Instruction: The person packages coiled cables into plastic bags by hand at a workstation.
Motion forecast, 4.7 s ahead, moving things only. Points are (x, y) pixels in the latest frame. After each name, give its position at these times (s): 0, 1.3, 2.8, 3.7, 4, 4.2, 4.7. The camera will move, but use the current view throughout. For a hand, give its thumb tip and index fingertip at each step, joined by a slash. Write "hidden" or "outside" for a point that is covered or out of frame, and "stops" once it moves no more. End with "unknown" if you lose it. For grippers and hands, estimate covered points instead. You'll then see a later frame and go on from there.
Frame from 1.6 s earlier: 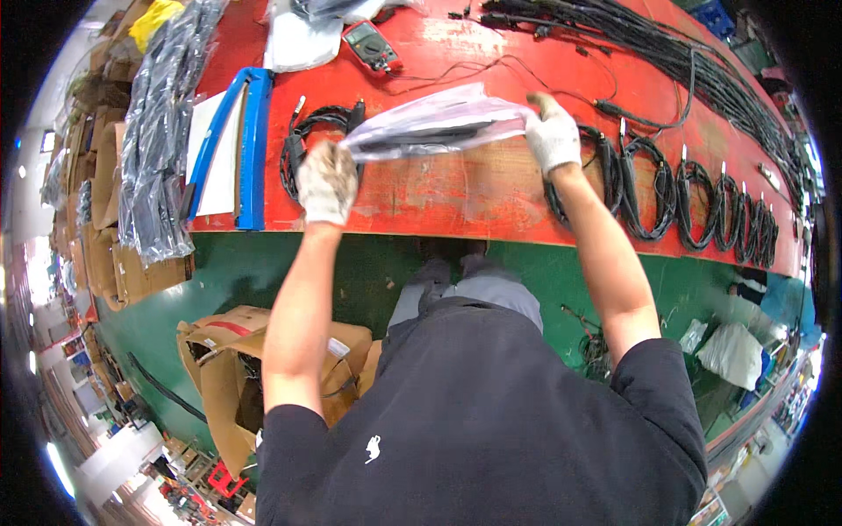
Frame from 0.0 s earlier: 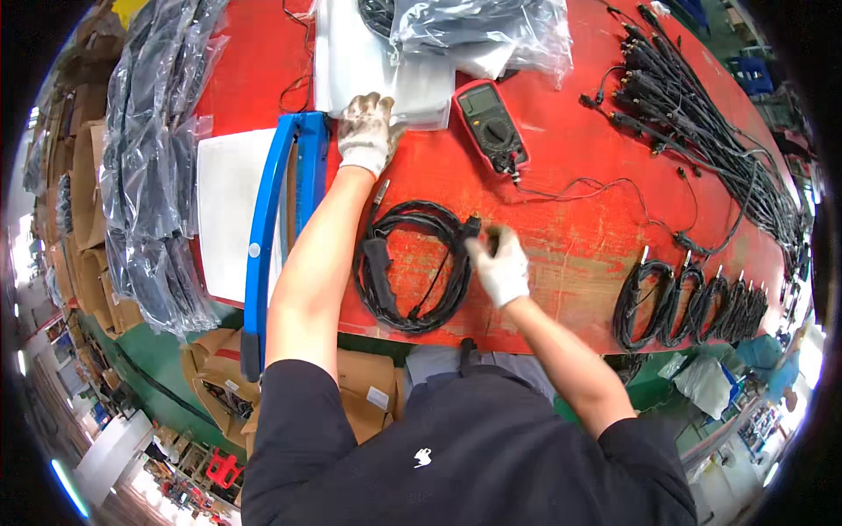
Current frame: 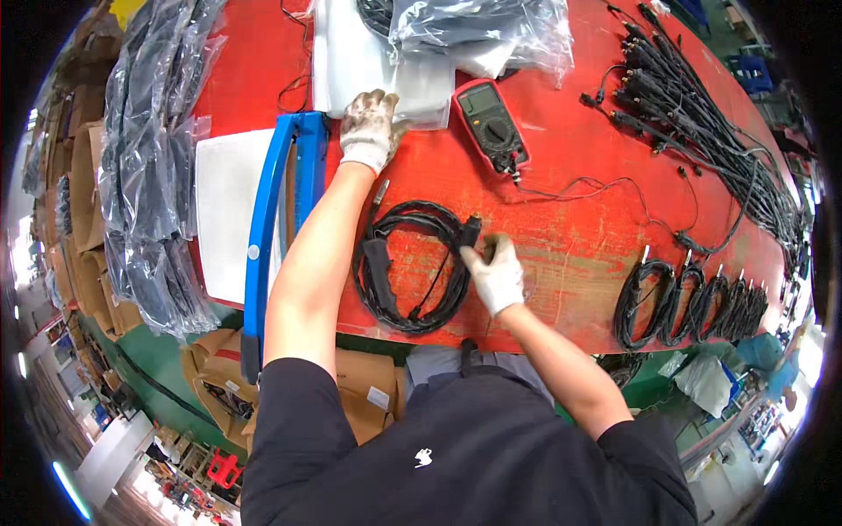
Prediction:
coiled black cable: (416, 266) (504, 289) (504, 297) stops
clear plastic bag: (382, 79) (389, 79) (417, 114) (414, 115) (426, 121) (422, 119) (414, 116)
left hand: (410, 122)/(399, 101) (450, 113)/(445, 111) (462, 179)/(457, 171) (454, 175)/(438, 173) (439, 163)/(437, 162) (438, 167)/(438, 159) (436, 162)/(421, 154)
right hand: (475, 243)/(497, 235) (539, 284)/(565, 259) (475, 173)/(469, 168) (471, 154)/(470, 161) (489, 160)/(494, 171) (485, 173)/(501, 177) (504, 121)/(501, 100)

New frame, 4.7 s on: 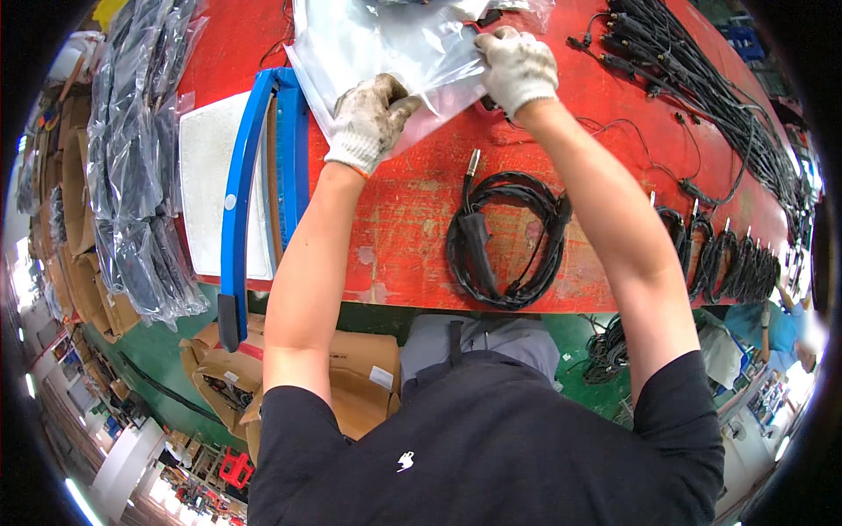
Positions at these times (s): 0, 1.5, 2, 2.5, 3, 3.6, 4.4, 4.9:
clear plastic bag: (392, 59) (536, 116) (525, 113) (519, 124) (518, 122) (515, 141) (517, 138) (516, 150)
clear plastic bag: (395, 116) (431, 87) stops
left hand: (418, 102)/(402, 97) (445, 157)/(438, 146) (468, 155)/(455, 151) (468, 175)/(470, 174) (456, 149)/(471, 169) (448, 192)/(444, 187) (444, 172)/(454, 192) (440, 193)/(439, 187)
right hand: (487, 59)/(481, 39) (584, 185)/(584, 188) (567, 184)/(576, 190) (548, 198)/(549, 195) (574, 193)/(547, 201) (555, 210)/(556, 210) (579, 204)/(553, 208) (558, 217)/(561, 208)

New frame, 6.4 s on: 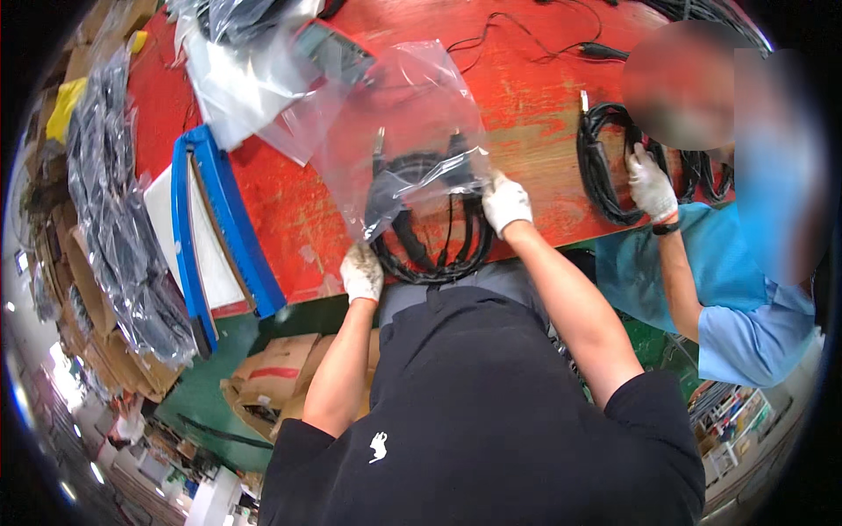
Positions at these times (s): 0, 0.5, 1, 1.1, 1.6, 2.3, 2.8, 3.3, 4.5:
clear plastic bag: (401, 138) (408, 140) (435, 161) (433, 149) (431, 146) (428, 140) (422, 144) (416, 149) (441, 149)
coiled black cable: (695, 171) (695, 171) (695, 171) (695, 171) (695, 171) (695, 171) (669, 140) (643, 133) (643, 133)
left hand: (371, 244)/(372, 252) (381, 252)/(385, 258) (395, 260)/(401, 256) (391, 248)/(389, 241) (389, 231)/(393, 226) (389, 236)/(396, 241) (383, 241)/(390, 236) (384, 247)/(388, 237) (408, 249)/(386, 252)
right hand: (491, 184)/(496, 182) (493, 198)/(497, 198) (513, 219)/(511, 221) (499, 223)/(498, 226) (687, 113)/(676, 112) (612, 144)/(620, 138) (670, 172)/(684, 171) (692, 165)/(694, 162) (502, 201)/(505, 198)

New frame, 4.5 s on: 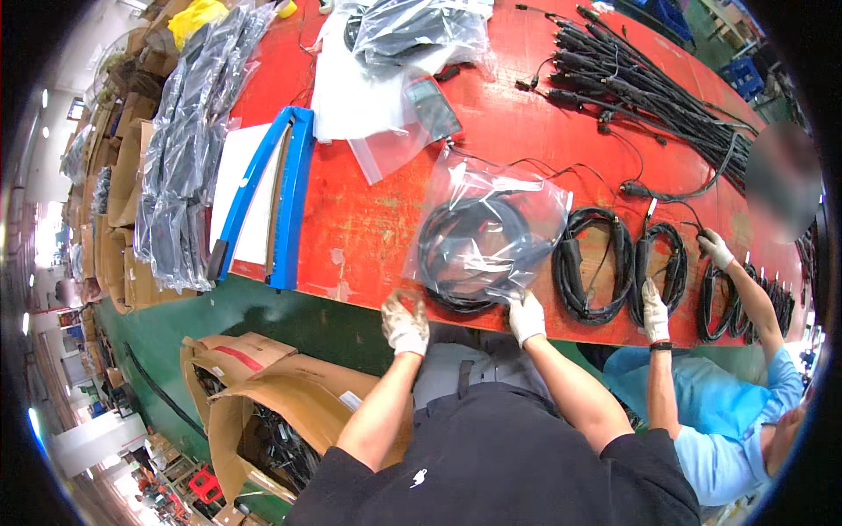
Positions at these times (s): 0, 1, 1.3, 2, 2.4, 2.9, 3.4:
coiled black cable: (474, 255) (487, 244) (460, 217) outside (404, 16) (394, 44) (394, 44)
clear plastic bag: (487, 230) (497, 237) (467, 207) outside (413, 27) (403, 52) (403, 52)
coiled black cable: (592, 266) (592, 266) (592, 266) (592, 266) (592, 266) (520, 262) (519, 260)
clear plastic bag: (384, 129) (384, 129) (384, 129) (384, 129) (384, 129) (376, 109) (381, 88)
left hand: (423, 299)/(402, 293) (375, 215)/(368, 239) (359, 196)/(356, 195) outside (350, 58)/(346, 58) (411, 171)/(406, 162) (361, 118)/(355, 116)
right hand: (518, 294)/(521, 294) (613, 205)/(601, 233) (586, 174)/(581, 206) outside (479, 58)/(488, 63) (508, 261)/(519, 251) (543, 232)/(562, 209)

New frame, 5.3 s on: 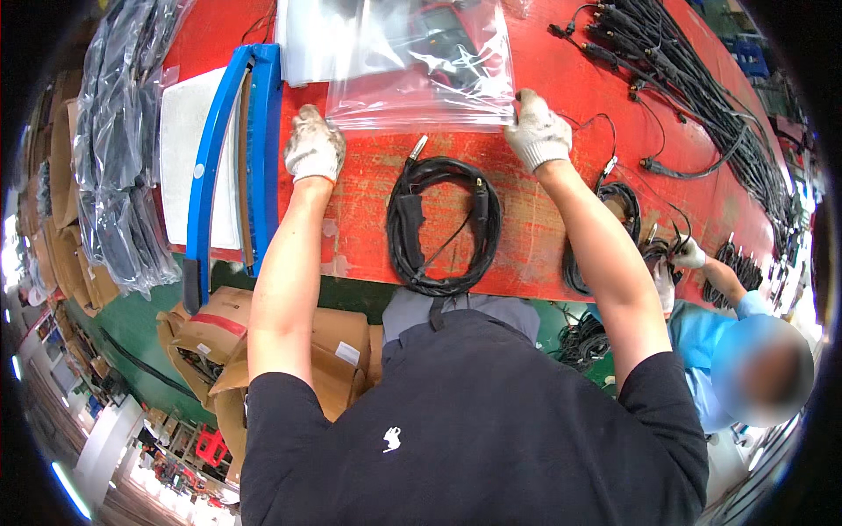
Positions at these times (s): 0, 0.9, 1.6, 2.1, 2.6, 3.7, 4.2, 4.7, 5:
coiled black cable: (443, 225) (443, 225) (443, 225) (443, 225) (461, 219) (427, 183) (408, 202) (399, 196) (391, 174)
clear plastic bag: (421, 68) (473, 105) (458, 133) (441, 140) (441, 151) (421, 167) (410, 198) (398, 189) (394, 167)
left hand: (332, 126)/(322, 121) (394, 143)/(383, 140) (385, 197)/(378, 199) (391, 222)/(387, 229) (397, 249)/(394, 250) (400, 256)/(405, 263) (332, 256)/(333, 266) (301, 195)/(290, 193) (282, 168)/(277, 164)
right hand: (514, 110)/(518, 103) (523, 170)/(529, 169) (509, 197)/(511, 199) (512, 205)/(516, 206) (506, 241)/(517, 247) (514, 204)/(518, 194) (510, 183)/(518, 197) (505, 177)/(513, 202) (513, 156)/(518, 194)

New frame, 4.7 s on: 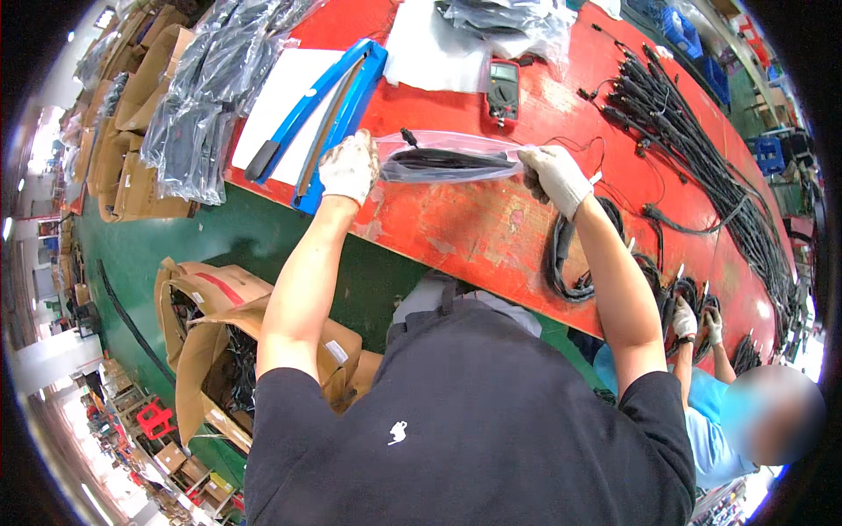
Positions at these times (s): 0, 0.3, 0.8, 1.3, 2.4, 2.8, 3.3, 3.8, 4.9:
coiled black cable: (447, 162) (447, 140) (467, 124) outside (487, 7) (487, 7) hidden hidden hidden
clear plastic bag: (447, 158) (449, 142) (462, 125) outside (477, 19) (477, 19) hidden hidden hidden
coiled black cable: (576, 252) (576, 252) (576, 252) (576, 252) (587, 234) (584, 249) (527, 241) (498, 219) (497, 220)
clear plastic bag: (434, 59) (434, 59) (434, 59) (434, 59) (434, 51) (445, 50) (450, 61) (437, 83) (442, 87)
left hand: (375, 143)/(365, 142) (371, 116)/(366, 117) (368, 91)/(364, 94) outside (415, 92)/(413, 91) (437, 87)/(424, 84) (448, 116)/(437, 112) (439, 137)/(433, 131) (448, 125)/(440, 117)
right hand: (525, 152)/(529, 174) (532, 140)/(533, 171) (566, 120)/(566, 151) outside (556, 261)/(572, 258) (538, 260)/(573, 255) (479, 258)/(510, 243) (449, 242)/(478, 225) (498, 113)/(501, 100)

